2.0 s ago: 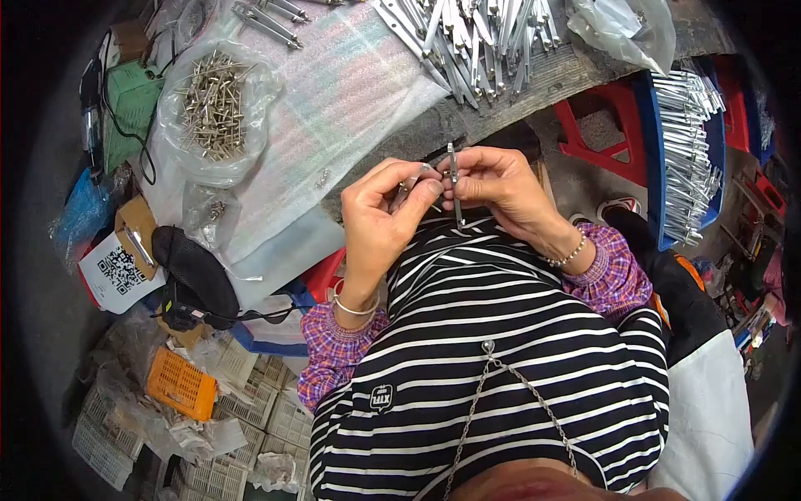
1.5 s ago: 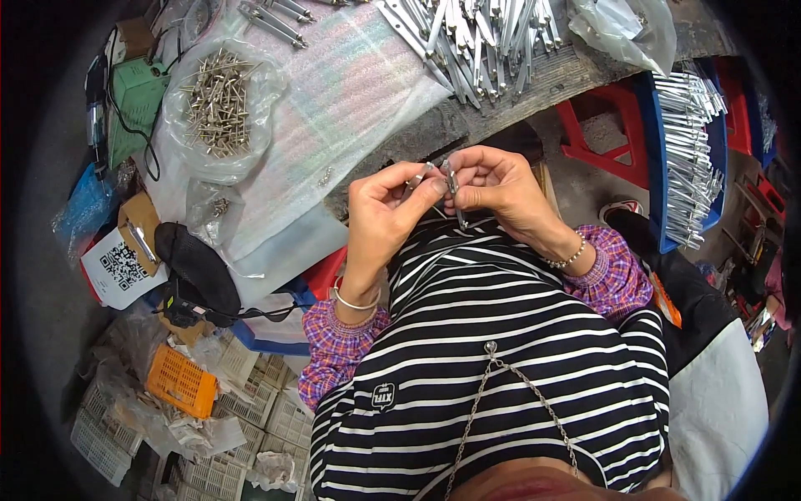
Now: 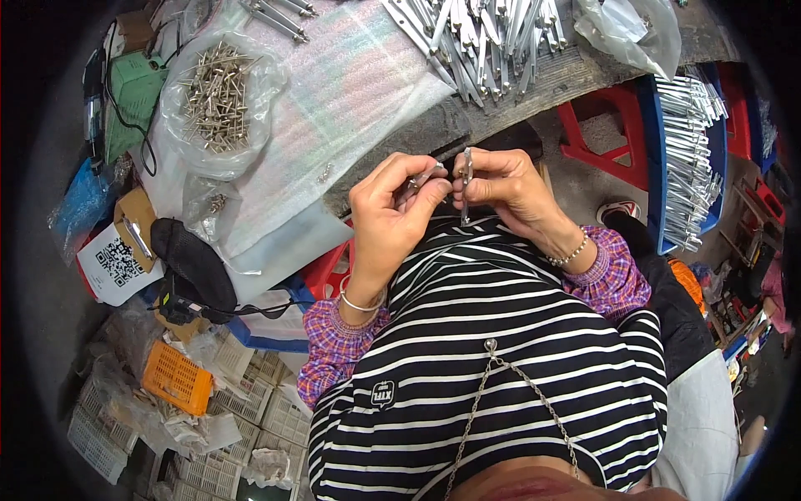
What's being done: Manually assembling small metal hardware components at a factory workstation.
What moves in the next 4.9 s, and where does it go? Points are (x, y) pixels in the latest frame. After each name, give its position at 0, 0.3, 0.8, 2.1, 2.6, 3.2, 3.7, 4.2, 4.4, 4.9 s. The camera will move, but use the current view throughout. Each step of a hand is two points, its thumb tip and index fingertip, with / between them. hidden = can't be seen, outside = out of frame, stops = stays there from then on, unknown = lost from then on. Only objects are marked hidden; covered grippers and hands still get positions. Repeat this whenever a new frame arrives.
flat silver metal compass leg: (417, 183) (409, 183) (394, 166) (433, 175) (441, 181) hidden hidden hidden (422, 160) (427, 168)
flat silver metal compass leg: (466, 185) (469, 181) (451, 185) (494, 175) (489, 179) hidden hidden (458, 159) (488, 166) (475, 173)
thin threaded spindle with thumbwheel: (448, 177) (442, 173) (431, 167) (464, 171) (468, 177) (475, 162) (470, 161) (439, 172) (456, 161) (460, 167)
left hand: (440, 185)/(434, 169) (433, 183)/(431, 169) (417, 170)/(416, 163) (446, 181)/(449, 160) (454, 184)/(454, 168) (458, 170)/(460, 156) (458, 171)/(460, 157) (428, 176)/(430, 161) (446, 164)/(447, 150) (455, 173)/(454, 156)
right hand: (465, 190)/(454, 177) (468, 182)/(458, 174) (446, 191)/(437, 183) (490, 177)/(482, 167) (490, 179)/(480, 169) (494, 167)/(489, 163) (492, 168)/(485, 166) (474, 180)/(467, 170) (489, 170)/(481, 159) (476, 177)/(470, 163)

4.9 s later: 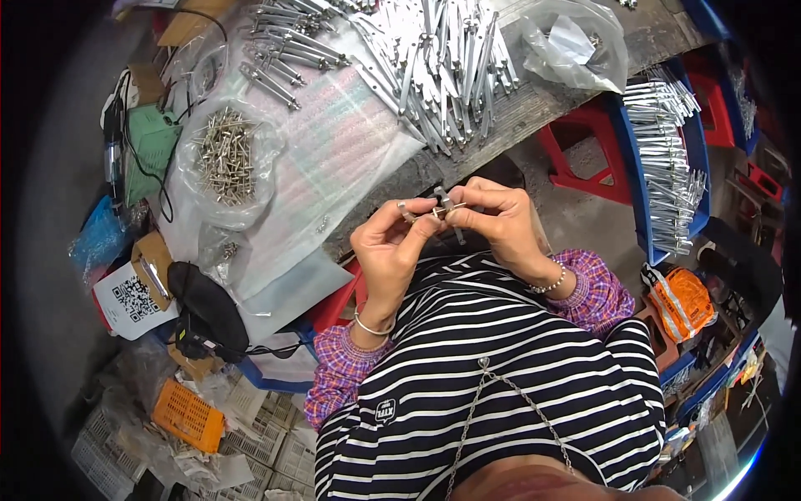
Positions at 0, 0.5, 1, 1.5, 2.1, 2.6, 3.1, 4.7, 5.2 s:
flat silver metal compass leg: (408, 215) (421, 213) (425, 214) (426, 217) (427, 217) (431, 217) stops
left hand: (432, 218)/(430, 203) (422, 211)/(415, 190) (426, 213)/(417, 194) (428, 215)/(419, 200) (423, 207)/(418, 192) (429, 211)/(422, 194) (430, 218)/(423, 205) stops
right hand: (451, 219)/(445, 207) (454, 205)/(447, 190) (449, 206)/(440, 193) (447, 212)/(442, 196) (444, 202)/(435, 190) (444, 208)/(438, 192) (448, 219)/(442, 201) (453, 226)/(450, 208) (448, 221)/(447, 207)

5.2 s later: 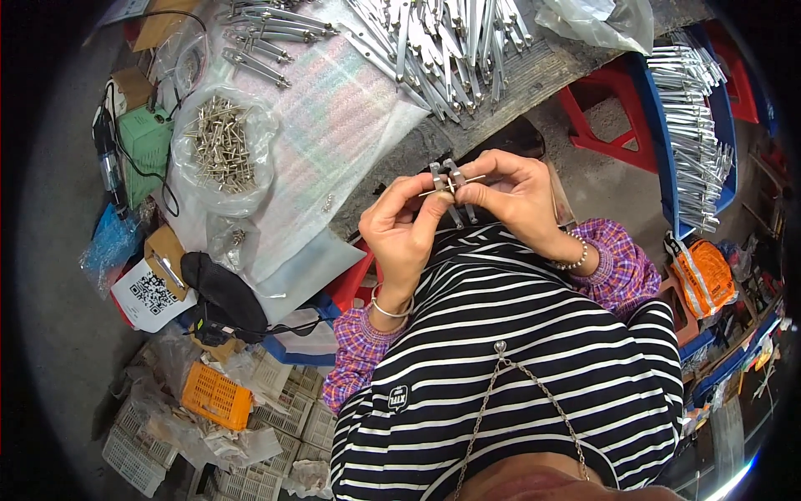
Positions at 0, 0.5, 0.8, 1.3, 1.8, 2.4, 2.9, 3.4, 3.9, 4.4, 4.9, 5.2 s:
flat silver metal compass leg: (446, 195) (445, 196) (436, 201) (445, 235) (437, 217) (428, 197) (415, 196) (419, 204) (431, 210) (421, 207) (328, 223) (323, 236)
flat silver metal compass leg: (462, 190) (457, 193) (444, 184) (471, 189) (457, 227) (444, 195) (439, 196) (434, 198) (443, 209) (432, 209) (384, 129) (356, 141)
thin threaded spindle with thumbwheel: (452, 185) (450, 184) (440, 185) (454, 225) (441, 201) (433, 188) (431, 189) (428, 189) (434, 200) (429, 202) (319, 213) (314, 228)
left hand: (444, 193)/(436, 178) (441, 192)/(436, 176) (433, 191)/(427, 171) (447, 227)/(443, 208) (432, 206)/(425, 192) (432, 200)/(418, 173) (434, 198)/(424, 193) (425, 191)/(419, 197) (432, 209)/(424, 193) (424, 210)/(414, 192) (318, 219)/(303, 205) (312, 233)/(300, 221)
right hand: (459, 194)/(458, 179) (456, 197)/(453, 179) (458, 203)/(452, 184) (470, 161)/(477, 96) (453, 220)/(438, 167) (451, 221)/(444, 198) (451, 218)/(445, 201) (448, 219)/(443, 203) (449, 207)/(442, 185) (443, 211)/(434, 190) (405, 125)/(387, 106) (356, 135)/(341, 126)

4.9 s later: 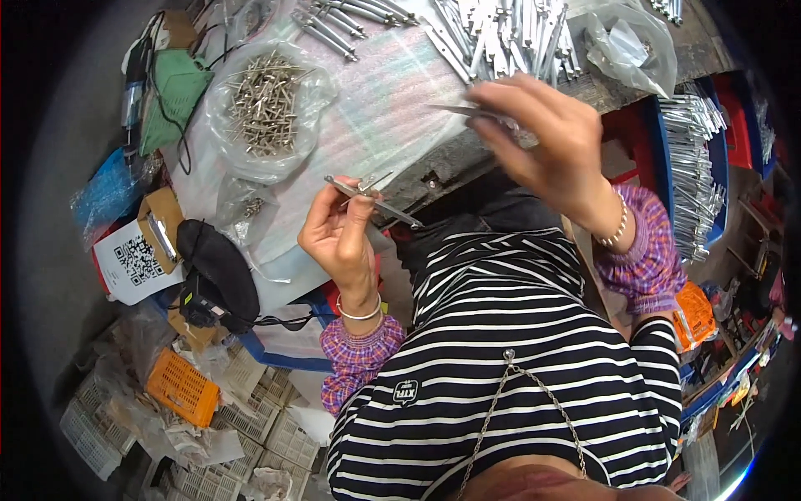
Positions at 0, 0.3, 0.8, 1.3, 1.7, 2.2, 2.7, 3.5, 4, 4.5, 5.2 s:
flat silver metal compass leg: (373, 202) (361, 217) (356, 203) (382, 174) (432, 178) (456, 204) (450, 197) (394, 162) (413, 164) (428, 165) (432, 171)
flat silver metal compass leg: (473, 113) (432, 122) (384, 135) (399, 130) (412, 126) stops
thin threaded spindle with thumbwheel: (365, 189) (353, 206) (353, 192) (385, 170) (438, 173) (460, 196) (457, 187) (522, 115) hidden hidden hidden
left hand: (364, 195)/(350, 179) (351, 211)/(339, 197) (350, 197)/(341, 185) (385, 174)/(383, 171) (432, 182)/(428, 171) (447, 201)/(446, 192) (444, 188)/(442, 180) (379, 146)/(380, 140) (406, 153)/(408, 143) (422, 157)/(422, 150) (421, 158)/(423, 150)
right hand: (483, 117)/(478, 94) (411, 124)/(400, 112) (412, 134)/(390, 122) (412, 184)/(399, 162) (460, 187)/(450, 174) (476, 217)/(471, 204) (481, 207)/(479, 199) (538, 120)/(534, 119) (491, 151)/(471, 158) (489, 174)/(476, 170) (492, 175)/(482, 173)

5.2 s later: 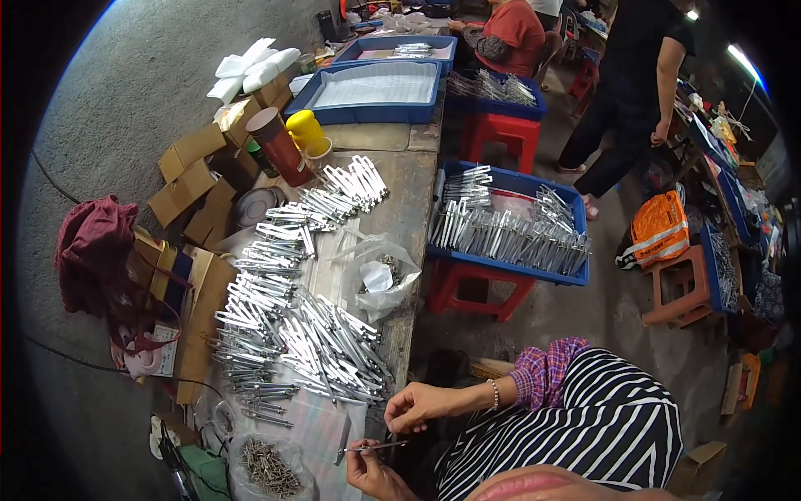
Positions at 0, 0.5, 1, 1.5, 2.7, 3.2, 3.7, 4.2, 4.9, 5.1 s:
flat silver metal compass leg: (374, 447) (381, 444) (383, 447) (383, 449) (394, 447) (374, 453) hidden hidden hidden hidden
flat silver metal compass leg: (343, 440) (343, 440) (343, 440) (343, 440) (343, 440) (343, 440) (326, 445) (308, 450) (351, 434) (351, 434)
thin threaded spindle with thumbwheel: hidden (400, 409) (397, 411) (387, 415) (390, 445) (386, 449) hidden hidden hidden hidden
left hand: (362, 446)/(360, 441) (370, 444)/(371, 438) (375, 448)/(374, 440) (375, 448)/(375, 441) (390, 447)/(384, 445) (383, 457)/(374, 451) (339, 494)/(321, 489) (337, 492)/(330, 480) (341, 442)/(337, 446) (340, 441)/(335, 440)
right hand: (392, 427)/(392, 428) (401, 418)/(392, 419) (403, 415)/(397, 411) (397, 413)/(390, 411) (409, 449)/(396, 440) (391, 449)/(382, 443) (340, 457)/(339, 451) (312, 454)/(311, 454) (343, 430)/(346, 436) (346, 430)/(351, 437)

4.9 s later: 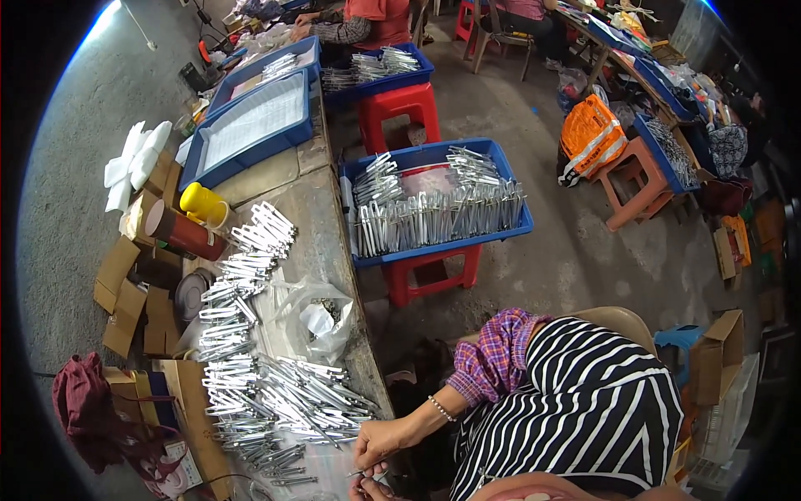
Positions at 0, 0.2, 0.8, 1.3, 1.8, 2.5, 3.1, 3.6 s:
flat silver metal compass leg: (367, 470) (367, 469) (383, 459) (398, 450) stops
left hand: (365, 477)/(365, 479) (363, 476)/(361, 475) (371, 474)/(369, 474) (387, 461)/(381, 460) (388, 459)/(383, 459) (384, 458)/(385, 458) (385, 458)/(385, 457) (384, 459)/(378, 461)
right hand: (359, 468)/(364, 471) (363, 466)/(370, 470) (381, 459)/(383, 464) (384, 445)/(393, 452) (384, 444)/(391, 452) (384, 445)/(391, 451) (383, 442)/(391, 450) (393, 450)/(387, 453)

